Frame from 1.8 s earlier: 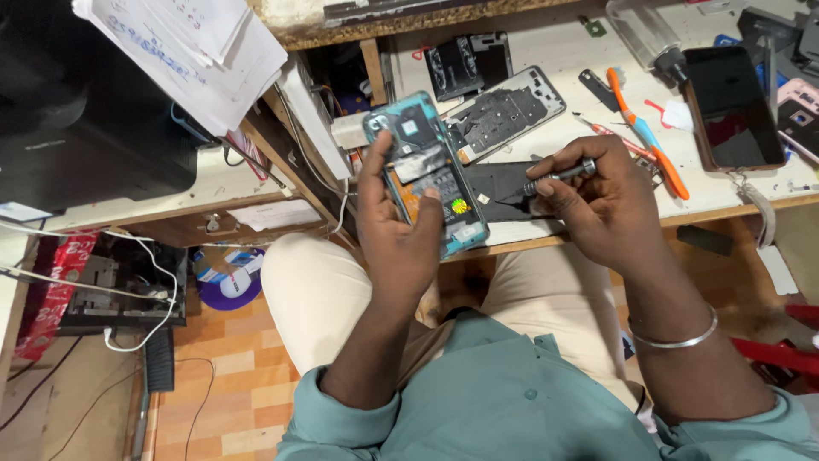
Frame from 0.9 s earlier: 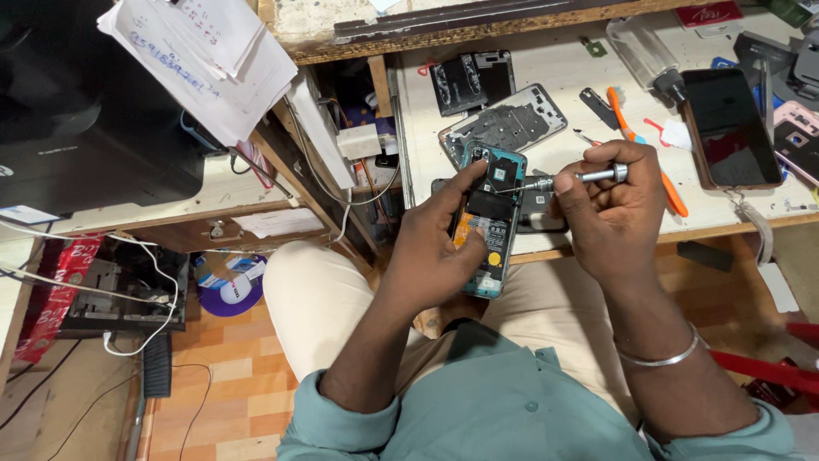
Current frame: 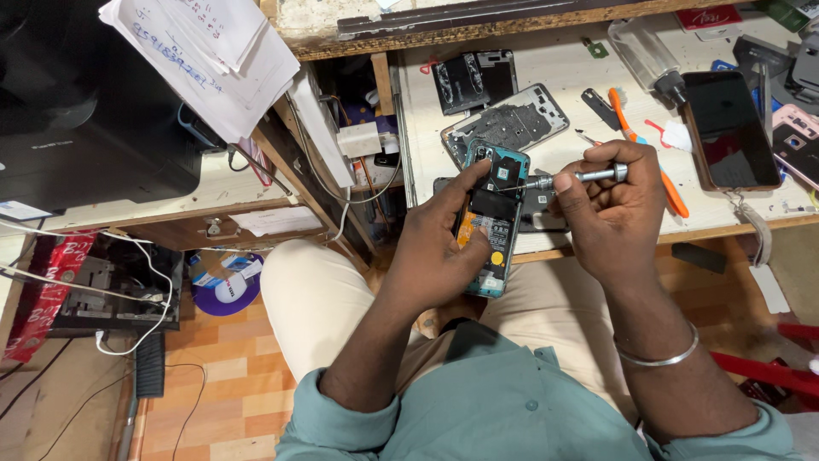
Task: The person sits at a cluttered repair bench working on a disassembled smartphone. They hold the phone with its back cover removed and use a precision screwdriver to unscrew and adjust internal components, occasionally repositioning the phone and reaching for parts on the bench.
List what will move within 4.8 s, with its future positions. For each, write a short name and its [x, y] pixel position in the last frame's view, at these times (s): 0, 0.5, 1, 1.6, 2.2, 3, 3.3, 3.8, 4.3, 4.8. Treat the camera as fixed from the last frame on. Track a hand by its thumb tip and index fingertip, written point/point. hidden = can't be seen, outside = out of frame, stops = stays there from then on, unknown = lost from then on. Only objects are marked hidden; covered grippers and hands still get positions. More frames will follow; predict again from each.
teal smartphone with exposed internals: [490, 219] [502, 197] [478, 196] [447, 201] [431, 201] [421, 219] [427, 240] [414, 240] [411, 241] [401, 236]
silver precision screwdriver: [572, 178] [560, 155] [515, 155] [487, 156] [470, 156] [553, 166] [524, 161] [505, 158] [501, 160] [441, 152]
left hand: [479, 231]/[483, 161] [493, 210]/[494, 140] [471, 209]/[471, 145] [441, 212]/[440, 143] [423, 213]/[421, 144] [414, 233]/[405, 163] [415, 250]/[410, 170] [401, 250]/[396, 171] [401, 252]/[395, 173] [388, 249]/[385, 170]
right hand: [563, 180]/[596, 159] [552, 171]/[566, 138] [503, 173]/[509, 131] [472, 177]/[486, 133] [474, 171]/[473, 133] [535, 172]/[567, 142] [522, 153]/[545, 132] [498, 150]/[524, 132] [487, 158]/[521, 130] [425, 173]/[435, 123]

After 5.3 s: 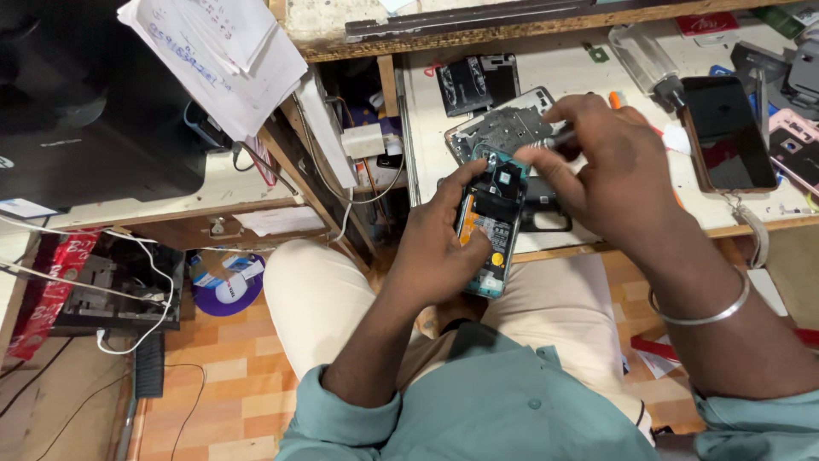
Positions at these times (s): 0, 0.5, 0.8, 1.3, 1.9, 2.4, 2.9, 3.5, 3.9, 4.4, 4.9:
teal smartphone with exposed internals: [490, 220] [469, 212] [405, 176] [403, 177] [462, 188] [452, 190] [450, 191] [439, 198] [383, 204] [375, 205] [369, 212]
silver precision screwdriver: [548, 145] [513, 139] [586, 138] [518, 184] [554, 170] [542, 174] [540, 180] [480, 130] [377, 150] [346, 160] [360, 166]
left hand: [481, 230]/[480, 157] [461, 220]/[460, 151] [400, 194]/[359, 141] [400, 195]/[353, 145] [488, 208]/[475, 179] [472, 202]/[469, 194] [468, 203]/[466, 196] [452, 208]/[452, 198] [392, 216]/[396, 205] [383, 221]/[387, 208] [377, 225]/[383, 212]
right hand: [521, 164]/[544, 118] [511, 155]/[518, 110] [567, 141]/[604, 114] [510, 199]/[525, 168] [545, 177]/[570, 147] [534, 182]/[558, 151] [529, 189]/[556, 157] [472, 148]/[490, 94] [370, 167]/[369, 116] [344, 178]/[328, 135] [356, 176]/[359, 136]

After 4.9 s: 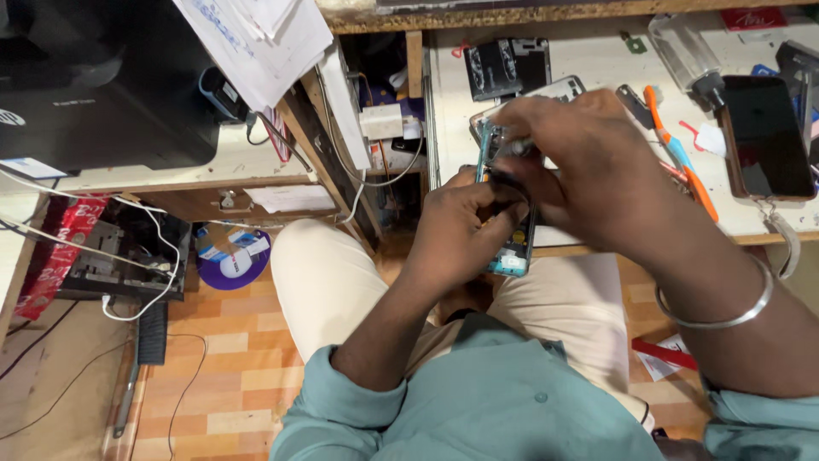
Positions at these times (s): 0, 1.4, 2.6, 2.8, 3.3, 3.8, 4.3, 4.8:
teal smartphone with exposed internals: [505, 199] [575, 155] [586, 148] [597, 149] [564, 172] [616, 207] [609, 206] [617, 211]
silver precision screwdriver: [516, 149] [672, 139] [713, 132] [724, 127] [741, 113] outside [802, 78] [787, 91]
left hand: [516, 213]/[520, 200] [586, 172]/[579, 162] [598, 166]/[588, 155] [608, 161]/[588, 124] [571, 125]/[535, 71] [643, 130]/[629, 136] [636, 140]/[603, 161] [639, 148]/[609, 166]
right hand: [508, 160]/[522, 117] [656, 161]/[680, 108] [687, 158]/[725, 103] [709, 145]/[750, 91] [727, 125]/[775, 70] [778, 105]/outside [747, 100]/outside [717, 101]/outside

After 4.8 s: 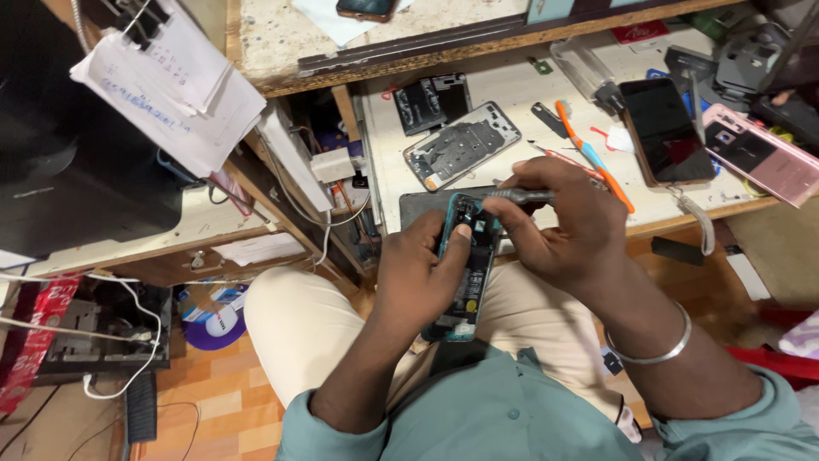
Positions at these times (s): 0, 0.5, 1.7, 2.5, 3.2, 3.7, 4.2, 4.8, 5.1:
teal smartphone with exposed internals: [462, 269] [464, 281] [471, 284] [467, 283] [469, 288] [491, 276] [446, 211] [384, 220] [396, 209]
silver precision screwdriver: [518, 197] [518, 205] [536, 188] [526, 183] [536, 183] [568, 137] [598, 93] [498, 174] [523, 167]
left hand: [465, 229]/[455, 239] [466, 238]/[458, 248] [468, 234]/[467, 252] [462, 234]/[469, 240] [461, 241]/[467, 233] [486, 229]/[480, 236] [413, 172]/[430, 174] [382, 235]/[325, 174] [418, 216]/[410, 195]
right hand: [491, 202]/[521, 169] [493, 226]/[526, 178] [517, 208]/[543, 147] [506, 200]/[522, 135] [508, 222]/[551, 137] [514, 220]/[504, 147] [566, 107]/[614, 70] [496, 189]/[506, 156] [511, 178]/[533, 145]

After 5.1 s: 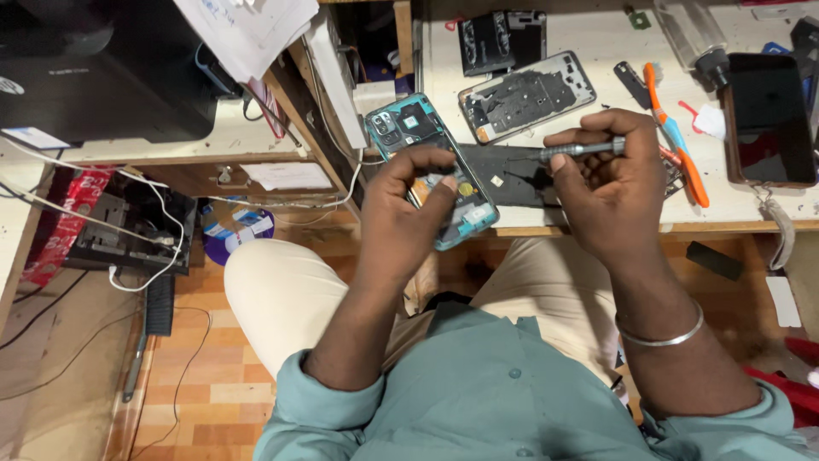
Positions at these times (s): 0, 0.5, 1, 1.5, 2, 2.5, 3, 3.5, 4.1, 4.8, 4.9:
teal smartphone with exposed internals: [431, 172] [472, 156] [476, 159] [473, 160] [473, 161] [471, 161] [470, 161] [468, 160] [471, 163] [461, 164] [468, 168]
left hand: [452, 182]/[449, 159] [508, 178]/[499, 149] [507, 174]/[501, 165] [505, 176]/[500, 166] [505, 177]/[502, 167] [504, 177]/[500, 169] [507, 180]/[495, 154] [499, 175]/[496, 161] [498, 177]/[496, 165] [473, 163]/[475, 155] [481, 174]/[482, 164]
right hand: [558, 159]/[592, 127] [576, 153]/[607, 121] [573, 161]/[603, 128] [571, 162]/[602, 123] [570, 162]/[601, 125] [568, 162]/[599, 125] [567, 163]/[599, 125] stops

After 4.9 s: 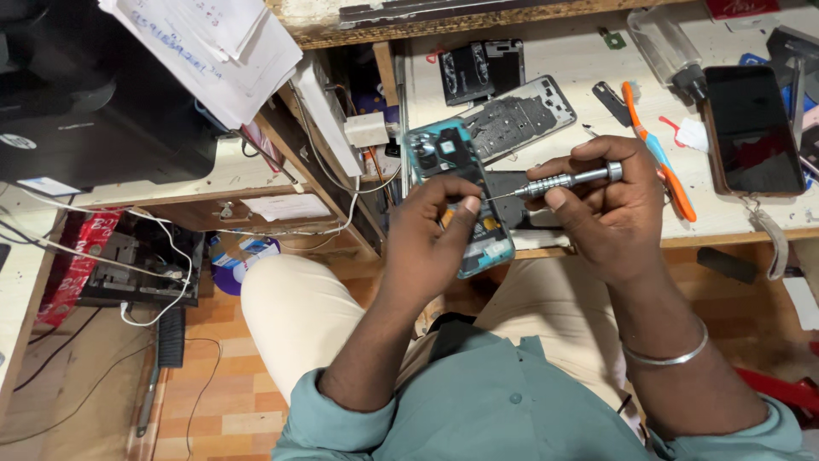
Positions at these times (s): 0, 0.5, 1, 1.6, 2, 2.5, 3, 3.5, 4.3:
teal smartphone with exposed internals: [458, 197] [461, 203] [465, 205] [462, 205] [457, 204] [436, 197] [437, 198] [436, 195] [408, 194]
silver precision screwdriver: [563, 181] [554, 184] [561, 186] [560, 191] [577, 186] [571, 218] [562, 222] [556, 222] [524, 217]
left hand: [472, 202]/[473, 192] [478, 212]/[477, 201] [484, 213]/[480, 204] [481, 212]/[478, 204] [475, 210]/[474, 203] [458, 206]/[453, 197] [460, 205]/[455, 197] [456, 204]/[452, 195] [427, 201]/[426, 198]
right hand: [555, 192]/[583, 152] [548, 194]/[574, 156] [552, 199]/[573, 163] [550, 203]/[571, 168] [567, 197]/[604, 160] [555, 228]/[590, 191] [547, 233]/[573, 192] [540, 233]/[566, 193] [501, 227]/[529, 190]

